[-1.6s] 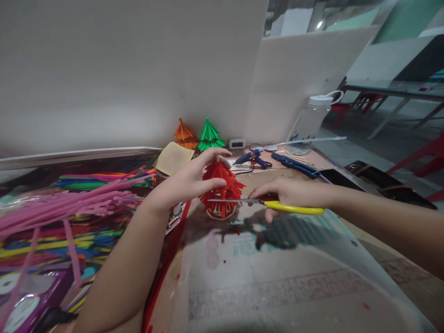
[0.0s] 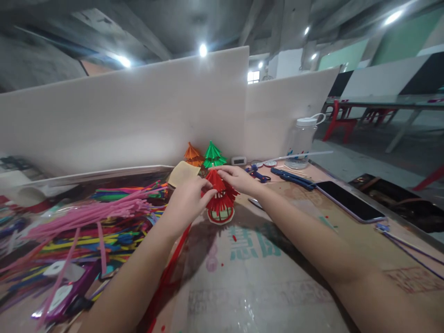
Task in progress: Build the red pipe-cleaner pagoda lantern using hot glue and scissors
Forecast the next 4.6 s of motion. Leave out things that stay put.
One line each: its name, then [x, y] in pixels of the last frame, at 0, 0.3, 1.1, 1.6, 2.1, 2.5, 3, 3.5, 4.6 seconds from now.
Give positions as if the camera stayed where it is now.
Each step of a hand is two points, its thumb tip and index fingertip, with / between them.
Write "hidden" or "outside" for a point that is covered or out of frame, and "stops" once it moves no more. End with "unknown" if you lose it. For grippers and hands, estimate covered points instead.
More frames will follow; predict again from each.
left hand: [215, 190]/[213, 193] [206, 186]/[210, 187] [210, 187]/[208, 192] [199, 174]/[197, 175] [208, 185]/[208, 189] [200, 175]/[199, 182] [194, 174]/[191, 180] [183, 170]/[181, 182] [185, 195]/[191, 197]
right hand: [217, 171]/[207, 170] [217, 174]/[214, 173] [216, 178]/[214, 177] [217, 178]/[214, 177] [217, 179]/[214, 178] [217, 179]/[214, 178] [232, 161]/[229, 158] [244, 159]/[238, 154] [243, 164]/[239, 163]

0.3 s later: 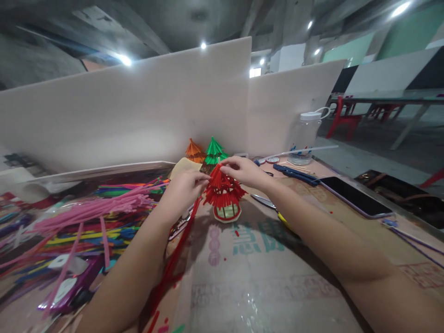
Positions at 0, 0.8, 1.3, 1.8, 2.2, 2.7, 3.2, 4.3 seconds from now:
left hand: [208, 181]/[212, 182] [212, 181]/[210, 187] [201, 169]/[199, 170] [210, 180]/[210, 184] [202, 169]/[201, 176] [196, 168]/[193, 175] [185, 164]/[183, 177] [187, 191]/[192, 193]
right hand: [220, 169]/[216, 168] [218, 173]/[216, 172] [219, 173]/[216, 172] [219, 174]/[216, 173] [219, 174]/[216, 173] [235, 155]/[231, 153] [247, 151]/[241, 147] [246, 157]/[242, 156]

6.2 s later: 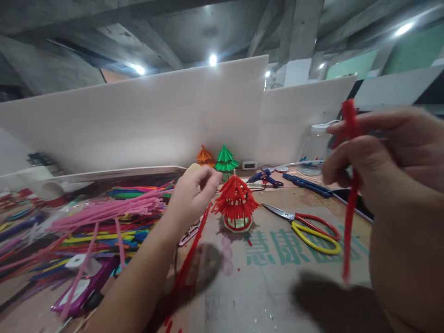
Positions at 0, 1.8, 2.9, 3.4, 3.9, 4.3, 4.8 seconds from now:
long red pipe cleaner: [352, 192] [274, 229] [278, 227] [281, 222] [289, 203] [281, 239] [279, 238]
bundle of pink pipe cleaners: [110, 210] [138, 206] [128, 193] [142, 205] [127, 209] stops
left hand: [219, 176]/[218, 188] [124, 215]/[139, 204] [144, 192]/[140, 200] [148, 211]/[157, 202] unknown
right hand: [342, 139]/[336, 131] [252, 181]/[256, 189] [258, 178]/[263, 186] [265, 176]/[267, 185] [273, 155]/[280, 172] [251, 185]/[260, 196] [251, 185]/[258, 196]

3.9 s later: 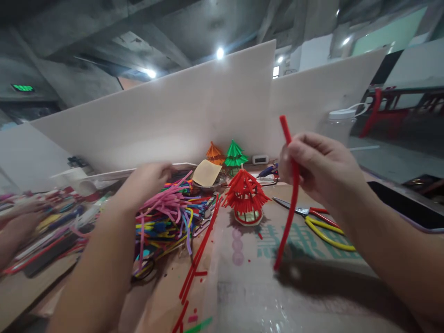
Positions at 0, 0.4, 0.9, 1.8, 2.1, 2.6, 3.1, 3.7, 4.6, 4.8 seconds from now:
blue hot glue gun: [269, 171] [269, 171] [269, 171] [269, 171] [269, 171] [269, 171] [271, 172] [278, 154] [270, 187] [271, 188]
long red pipe cleaner: [294, 194] [288, 231] [287, 231] [285, 237] [285, 240] [215, 154] [234, 165] stops
right hand: [277, 147]/[285, 163] [257, 178]/[267, 190] [258, 179]/[266, 189] [255, 185]/[264, 194] [253, 188]/[261, 197] [289, 173]/[300, 178] [278, 181]/[278, 173] [287, 157]/[287, 161] [276, 203]/[283, 198] [276, 203]/[284, 199]

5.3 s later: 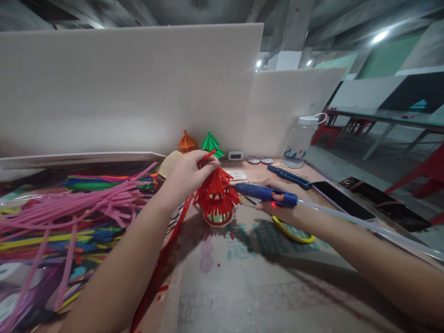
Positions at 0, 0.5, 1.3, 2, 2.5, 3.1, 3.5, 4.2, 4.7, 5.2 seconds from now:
blue hot glue gun: [267, 194] [259, 194] [265, 197] [268, 197] [267, 197] [266, 197] [267, 198] [272, 204] [267, 205] [272, 201]
right hand: [251, 202]/[256, 198] [253, 202]/[255, 196] [251, 204]/[254, 197] [252, 203]/[257, 198] [252, 203]/[256, 197] [251, 204]/[255, 197] [252, 205]/[255, 197] [251, 210]/[258, 202] [251, 211]/[253, 201] [253, 206]/[256, 197]

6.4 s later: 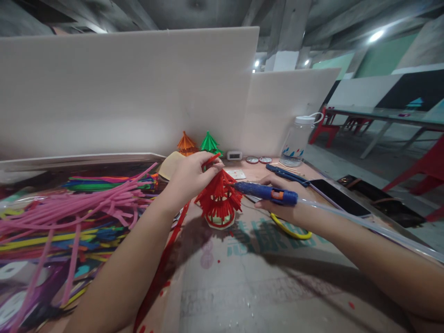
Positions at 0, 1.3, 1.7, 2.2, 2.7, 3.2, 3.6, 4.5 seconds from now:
blue hot glue gun: [267, 192] [270, 190] [276, 186] [275, 186] [271, 190] [270, 191] stops
right hand: [251, 203]/[253, 192] [254, 199]/[258, 191] [259, 194]/[263, 192] [256, 195]/[265, 192] [253, 199]/[260, 193] [254, 201]/[255, 192] stops

